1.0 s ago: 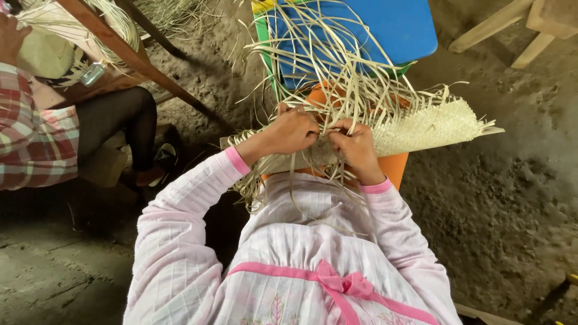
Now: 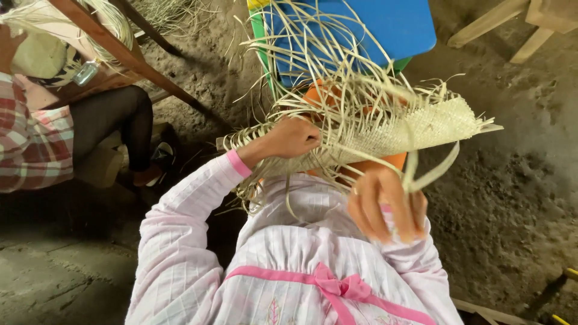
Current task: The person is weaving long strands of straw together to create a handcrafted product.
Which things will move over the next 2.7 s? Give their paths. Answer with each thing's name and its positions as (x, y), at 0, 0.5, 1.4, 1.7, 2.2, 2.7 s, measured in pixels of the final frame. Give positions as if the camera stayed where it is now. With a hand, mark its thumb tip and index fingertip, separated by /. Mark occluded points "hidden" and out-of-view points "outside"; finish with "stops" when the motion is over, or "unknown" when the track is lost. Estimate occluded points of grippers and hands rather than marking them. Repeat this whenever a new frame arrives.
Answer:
partly woven straw mat: (370, 137) (375, 125) (367, 133) (368, 134) (363, 134) (371, 132)
bunch of long straw strands: (384, 164) (408, 157) (345, 125) (346, 135) (383, 119) (345, 114)
right hand: (422, 236)/(405, 238) (456, 245)/(444, 244) (317, 154)/(320, 164) (317, 150)/(315, 156) (356, 123)/(351, 125) (327, 136)/(332, 147)

